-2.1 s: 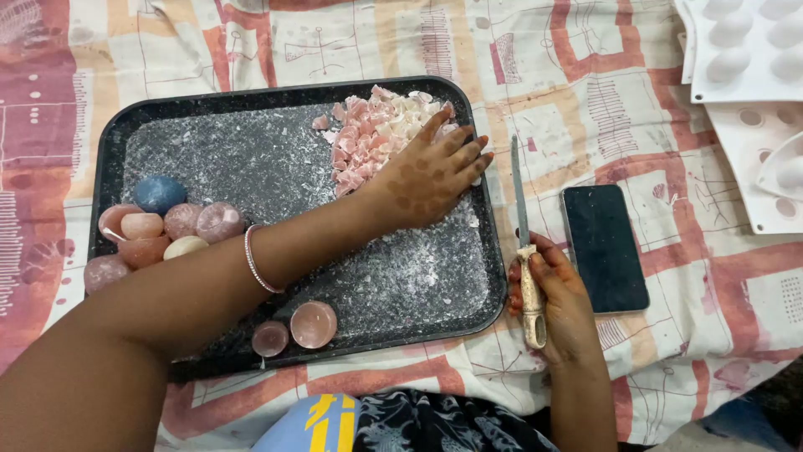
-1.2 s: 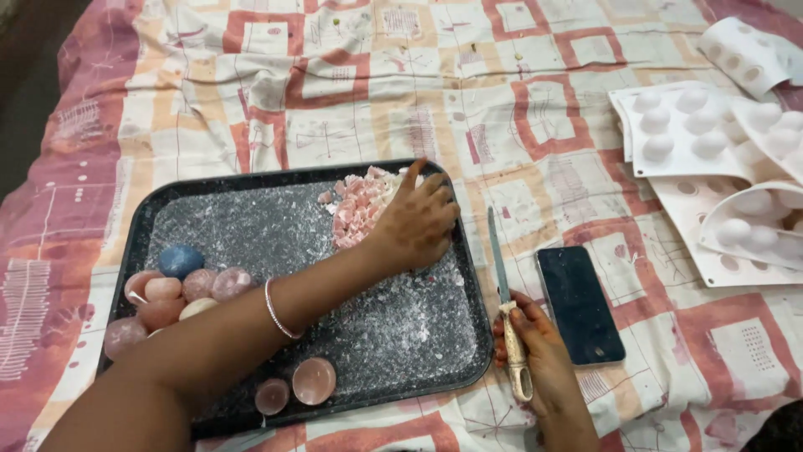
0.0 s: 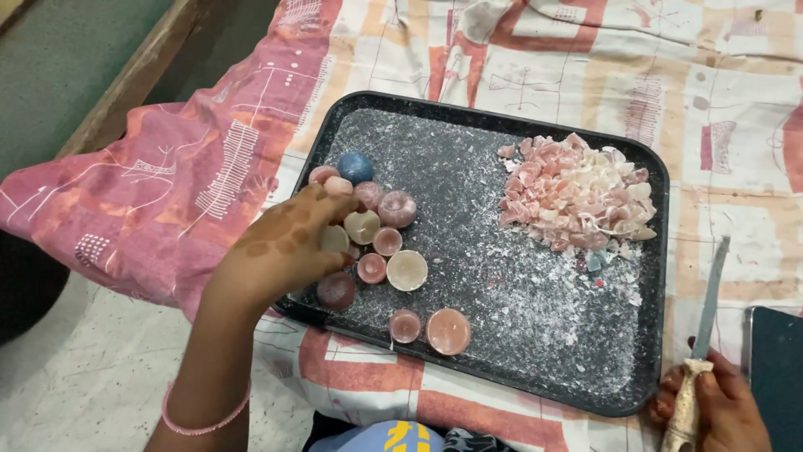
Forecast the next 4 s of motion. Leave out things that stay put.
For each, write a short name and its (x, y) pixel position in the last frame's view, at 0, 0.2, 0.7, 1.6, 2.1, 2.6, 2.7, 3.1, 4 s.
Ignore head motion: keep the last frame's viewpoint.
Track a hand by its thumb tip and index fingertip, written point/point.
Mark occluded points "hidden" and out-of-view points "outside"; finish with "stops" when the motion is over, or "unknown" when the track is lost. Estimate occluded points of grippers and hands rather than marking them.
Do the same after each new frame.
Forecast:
knife with cream handle: (700, 352) (722, 357) (695, 358) (718, 363) (665, 342) (586, 319) (580, 311) (555, 282) (526, 282)
round white wax candle: (331, 241) (331, 241) (338, 250) (552, 268) (552, 270) (550, 273) (547, 270) (504, 231) (494, 241)
left hand: (347, 261)/(353, 201) (341, 277)/(341, 206) (352, 281)/(326, 226) (552, 294)/(561, 243) (548, 293)/(560, 247) (540, 292)/(550, 250) (546, 297)/(551, 244) (503, 259)/(503, 214) (493, 260)/(488, 222)
right hand: (706, 376)/(706, 354) (719, 380)/(709, 362) (704, 382)/(703, 357) (733, 386)/(721, 358) (663, 410)/(679, 355) (585, 358)/(600, 317) (582, 347)/(594, 315) (557, 317)/(570, 286) (530, 314)/(537, 280)

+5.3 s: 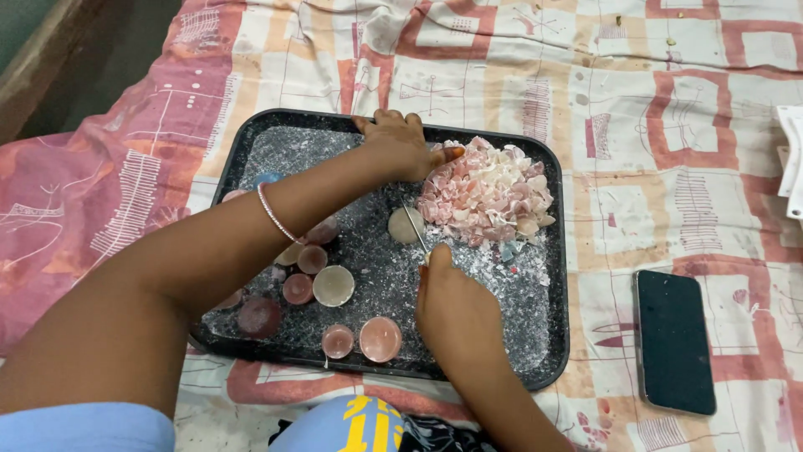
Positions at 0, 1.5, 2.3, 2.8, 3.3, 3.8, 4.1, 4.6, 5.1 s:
knife with cream handle: (425, 251) (420, 247) (422, 243) (411, 244) (426, 238) (456, 231) (496, 204) (519, 192) (518, 200)
round white wax candle: (405, 225) (405, 225) (405, 225) (405, 225) (405, 225) (405, 225) (422, 217) (468, 201) (467, 196)
left hand: (462, 152)/(408, 119) (469, 151)/(408, 126) (470, 149)/(415, 123) (475, 148)/(423, 111) (483, 130)/(433, 125) (432, 202)/(407, 160) (433, 243)/(407, 205) (474, 231)/(475, 175) (458, 229)/(477, 175)
right hand: (424, 270)/(439, 274) (418, 262)/(439, 275) (420, 267)/(443, 276) (407, 259)/(426, 273) (422, 251)/(439, 271) (453, 236)/(450, 265) (500, 211)/(480, 221) (537, 205)/(526, 198) (480, 224)/(525, 209)

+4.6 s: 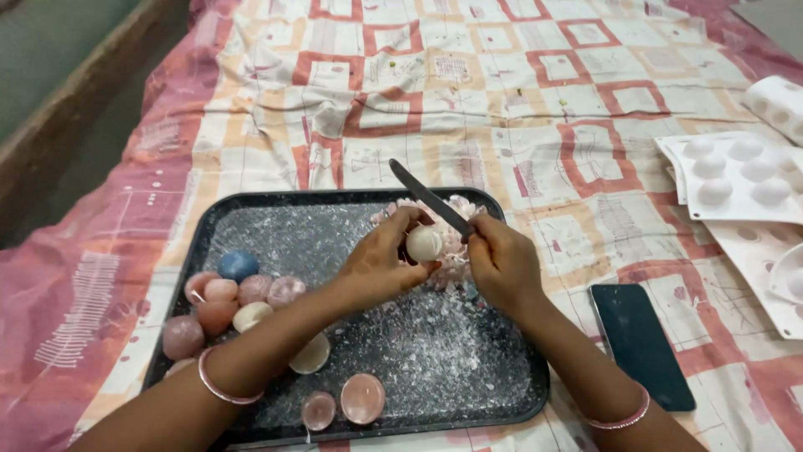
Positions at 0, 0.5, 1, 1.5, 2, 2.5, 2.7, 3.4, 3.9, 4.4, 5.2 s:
knife with cream handle: (462, 226) (462, 232) (456, 235) (451, 241) (443, 235) (446, 237) (439, 251) (484, 204) (460, 216) (453, 237) (455, 235)
round white wax candle: (424, 244) (422, 241) (425, 247) (427, 257) (428, 253) (426, 252) (424, 240) (411, 233) (407, 231) (425, 250) (426, 244)
left hand: (434, 264)/(425, 220) (421, 266)/(427, 221) (424, 269)/(431, 231) (428, 278)/(441, 244) (424, 275)/(438, 244) (428, 277)/(432, 250) (432, 264)/(432, 223) (416, 255)/(409, 201) (423, 249)/(406, 209) (431, 267)/(431, 228) (440, 262)/(428, 221)
right hand: (477, 233)/(468, 230) (437, 256)/(469, 239) (430, 272)/(468, 249) (434, 277)/(466, 255) (432, 269)/(461, 248) (431, 267)/(463, 252) (430, 256)/(462, 262) (479, 206)/(504, 235) (450, 224)/(469, 229) (423, 273)/(462, 224) (424, 270)/(470, 249)

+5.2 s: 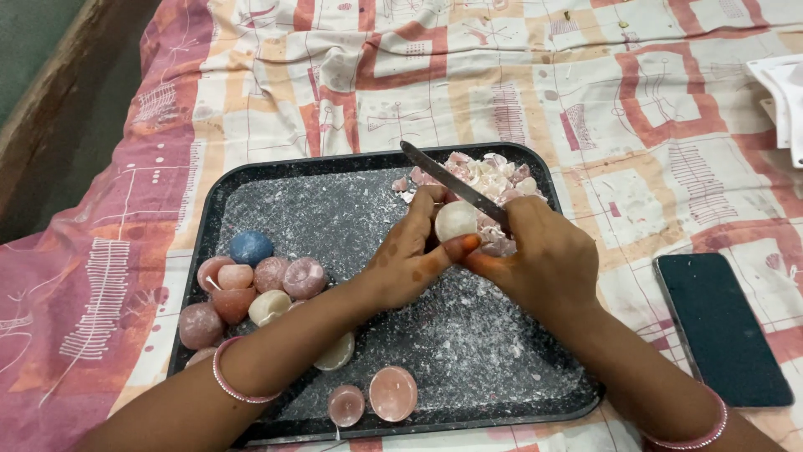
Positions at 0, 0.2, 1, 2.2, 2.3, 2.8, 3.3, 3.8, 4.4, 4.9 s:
knife with cream handle: (492, 211) (490, 211) (483, 222) (482, 216) (483, 213) (475, 215) (466, 228) (454, 225) (472, 202) (479, 231)
round white wax candle: (457, 222) (457, 223) (458, 239) (479, 251) (480, 250) (473, 249) (464, 243) (455, 232) (480, 221) (466, 225)
left hand: (474, 245)/(460, 195) (471, 244)/(462, 198) (473, 266)/(470, 204) (427, 147)/(451, 194) (420, 140)/(449, 192) (403, 137)/(438, 195) (395, 136)/(429, 193) (379, 143)/(423, 192) (479, 169)/(475, 163) (465, 178)/(472, 161)
right hand: (455, 252)/(510, 228) (456, 248)/(510, 225) (457, 268)/(501, 244) (449, 277)/(463, 209) (452, 273)/(466, 216) (449, 273)/(467, 230) (445, 259)/(459, 230) (445, 244)/(470, 267) (486, 203)/(484, 242) (512, 180)/(482, 253)

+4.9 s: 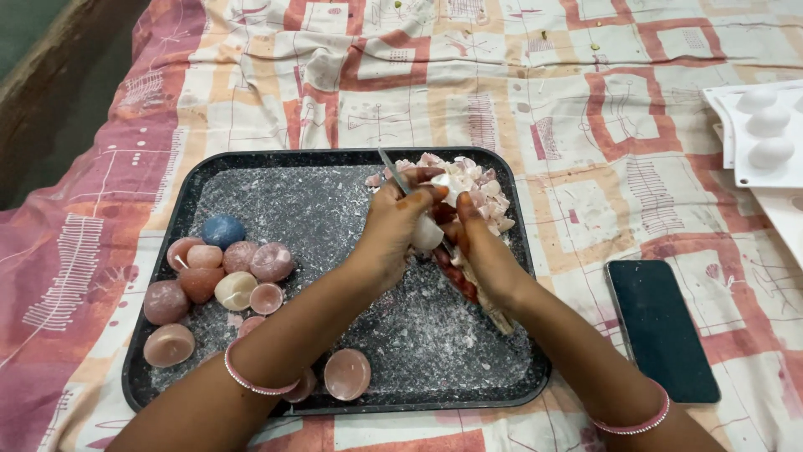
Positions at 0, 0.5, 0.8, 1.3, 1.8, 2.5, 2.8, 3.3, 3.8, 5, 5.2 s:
knife with cream handle: (442, 241) (428, 243) (425, 245) (448, 219) (475, 194) (461, 203) (457, 199) (455, 201) (456, 201) (450, 207) (448, 207)
round white wax candle: (425, 232) (405, 250) (401, 248) (388, 259) (388, 259) (388, 259) hidden hidden hidden hidden hidden
small white wax chunk: (440, 183) (346, 154) (353, 155) (371, 151) (435, 193) (453, 215) (458, 214) (453, 210) (452, 211) (452, 220) (451, 212)
left hand: (432, 192)/(440, 177) (323, 148)/(333, 143) (334, 150)/(342, 136) (357, 145)/(363, 140) (438, 181)/(438, 192) (438, 202)/(451, 213) (435, 203)/(453, 212) (445, 191)/(444, 212) (439, 186)/(440, 204) (441, 206)/(440, 216) (431, 193)/(446, 194)
right hand: (471, 196)/(444, 261) (408, 246)/(437, 271) (394, 264)/(445, 272) (410, 239)/(458, 254) (443, 201)/(485, 221) (444, 218)/(473, 224) (448, 218)/(471, 222) (441, 217)/(472, 224) (436, 218)/(467, 231) stops

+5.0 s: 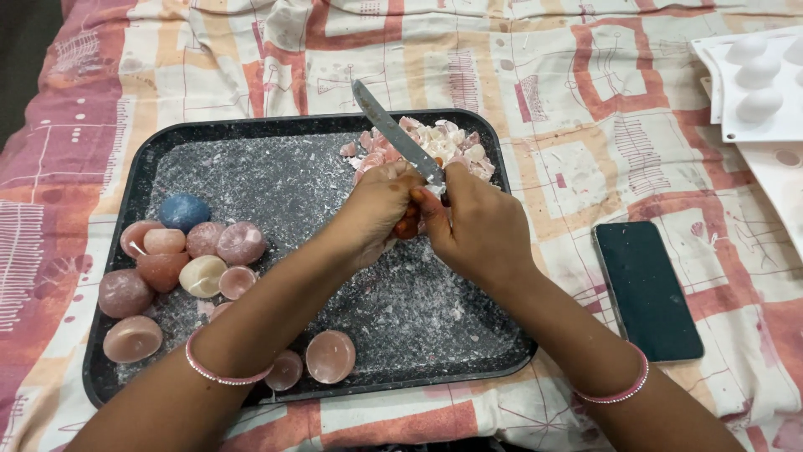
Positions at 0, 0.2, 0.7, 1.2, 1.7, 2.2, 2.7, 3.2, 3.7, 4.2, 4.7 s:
left hand: (422, 175)/(422, 186) (412, 161)/(427, 162) (419, 162)/(431, 173) (426, 169)/(432, 185) (419, 161)/(443, 155) (430, 170)/(453, 170) (414, 167)/(437, 151) (411, 154)/(422, 157) (421, 183)/(439, 190) (416, 169)/(440, 165) (409, 149)/(424, 156)
right hand: (417, 191)/(451, 197) (419, 186)/(448, 197) (413, 201)/(460, 203) (420, 194)/(455, 199) (415, 192)/(449, 205) (421, 199)/(442, 187) (415, 191)/(449, 205) (417, 187)/(443, 207) (422, 203)/(438, 188) (417, 195)/(446, 207) (418, 188)/(443, 216)

